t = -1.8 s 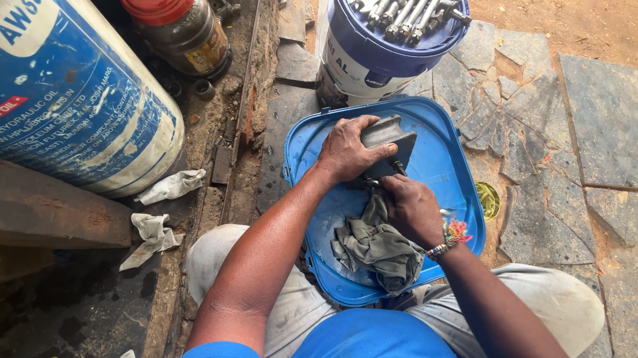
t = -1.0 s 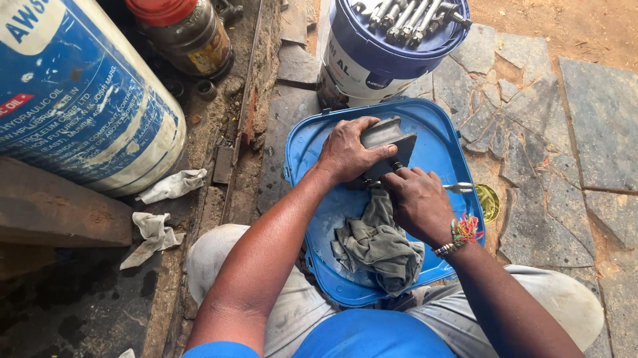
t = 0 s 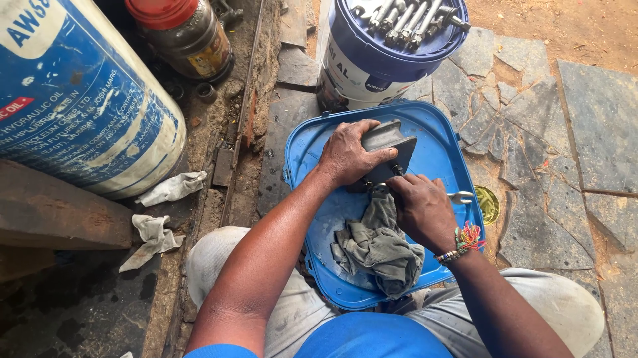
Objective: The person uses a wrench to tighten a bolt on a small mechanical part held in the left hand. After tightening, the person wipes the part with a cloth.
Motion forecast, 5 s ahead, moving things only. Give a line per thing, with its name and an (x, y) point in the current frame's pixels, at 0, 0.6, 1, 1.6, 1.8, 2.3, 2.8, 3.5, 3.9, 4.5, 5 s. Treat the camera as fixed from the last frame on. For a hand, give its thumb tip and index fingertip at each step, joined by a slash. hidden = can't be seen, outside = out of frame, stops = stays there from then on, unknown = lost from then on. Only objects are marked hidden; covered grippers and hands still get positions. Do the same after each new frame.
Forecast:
silver combination wrench: (421, 191) (408, 208) (421, 194) (405, 207) (413, 208) (416, 191) (407, 208) (419, 189) (412, 203) (410, 209) (418, 192)
right hand: (391, 196)/(387, 188) (386, 201)/(383, 197) (391, 196)/(386, 187) (381, 199)/(377, 197) (389, 198)/(383, 189) (387, 195)/(379, 185) (382, 196)/(378, 197) (384, 194)/(379, 183) (387, 197)/(383, 189) (385, 199)/(382, 201) (387, 194)/(382, 187)

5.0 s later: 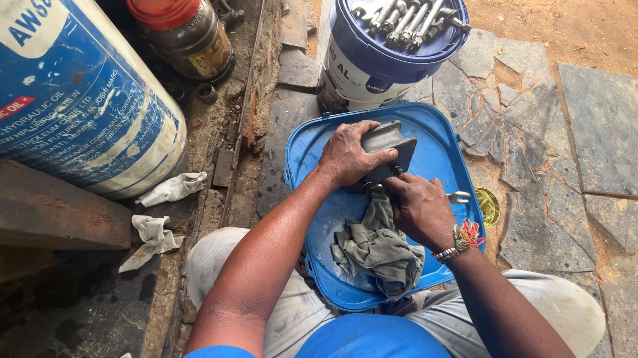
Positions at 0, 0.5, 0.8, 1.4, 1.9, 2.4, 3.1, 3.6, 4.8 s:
silver combination wrench: (419, 193) (406, 209) (417, 203) (406, 203) (418, 199) (410, 198) (420, 195) (404, 207) (413, 195)
right hand: (388, 195)/(382, 187) (380, 198)/(377, 201) (392, 200)/(390, 191) (379, 197)/(377, 190) (393, 196)/(390, 186) (385, 197)/(380, 188) stops

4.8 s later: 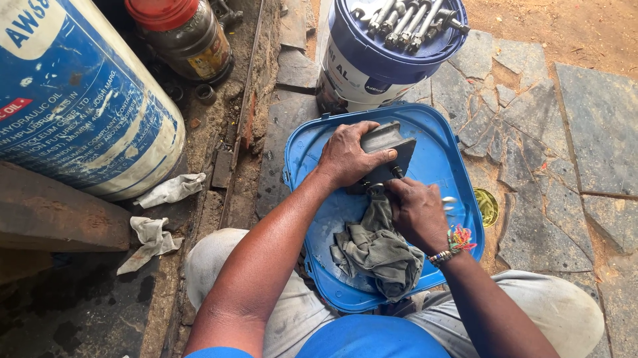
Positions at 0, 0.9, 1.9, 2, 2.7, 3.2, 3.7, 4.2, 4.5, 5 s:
silver combination wrench: (413, 196) (416, 197) (406, 211) (409, 211) (415, 192) (408, 211) (416, 192) (407, 210) (420, 200) (419, 198)
right hand: (387, 194)/(383, 189) (386, 198)/(384, 189) (381, 199)/(376, 203) (386, 199)/(381, 196) (389, 197)/(380, 187) (385, 202)/(382, 202) (390, 198)/(381, 187) (382, 201)/(384, 201) (393, 196)/(389, 188) (389, 200)/(384, 190)

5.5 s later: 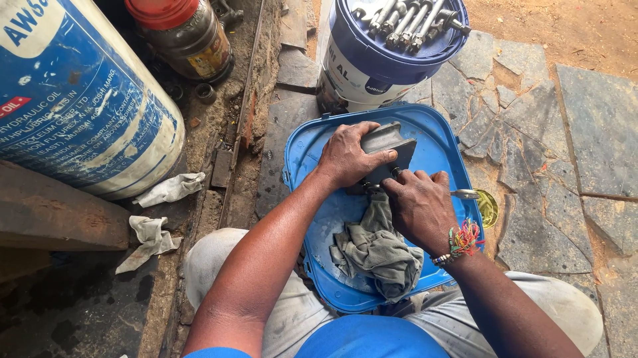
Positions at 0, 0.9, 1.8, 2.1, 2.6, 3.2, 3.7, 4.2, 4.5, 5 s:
silver combination wrench: (423, 190) (408, 210) (403, 206) (416, 204) (418, 192) (413, 204) (415, 190) (412, 204) (422, 201) (412, 198)
right hand: (391, 199)/(386, 188) (385, 199)/(384, 202) (376, 197)/(383, 195) (393, 202)/(388, 196) (385, 199)/(384, 189) (390, 201)/(387, 194) (388, 196)/(379, 187) (386, 203)/(384, 200) (397, 197)/(393, 190) (386, 200)/(384, 192)

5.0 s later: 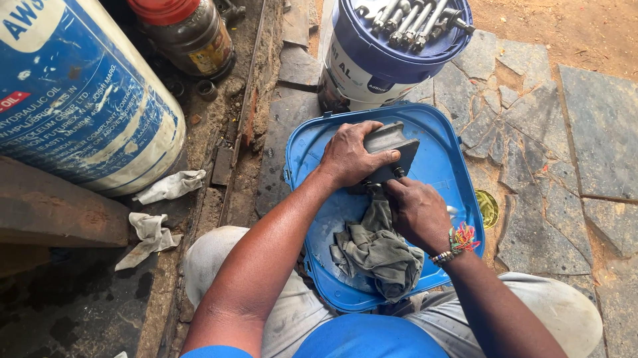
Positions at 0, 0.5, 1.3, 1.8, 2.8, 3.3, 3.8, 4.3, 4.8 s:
silver combination wrench: (414, 199) (419, 206) (423, 193) (417, 193) (423, 195) (409, 201) (416, 205) (423, 190) (419, 199)

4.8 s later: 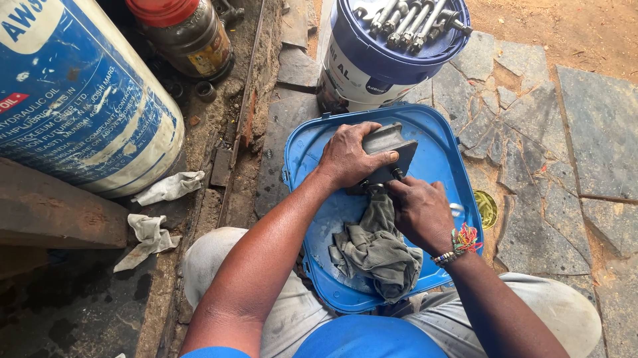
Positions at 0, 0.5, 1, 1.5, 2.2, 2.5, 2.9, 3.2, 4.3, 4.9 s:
silver combination wrench: (417, 199) (405, 212) (426, 191) (422, 182) (410, 204) (408, 210) (422, 188) (421, 183) (405, 211) (415, 206)
right hand: (390, 199)/(384, 191) (380, 204)/(376, 200) (384, 202)/(388, 189) (391, 196)/(384, 188) (385, 201)/(382, 191) (384, 203)/(383, 196) (388, 199)/(387, 188) (388, 196)/(383, 186) (380, 205)/(379, 203) (394, 202)/(388, 192)

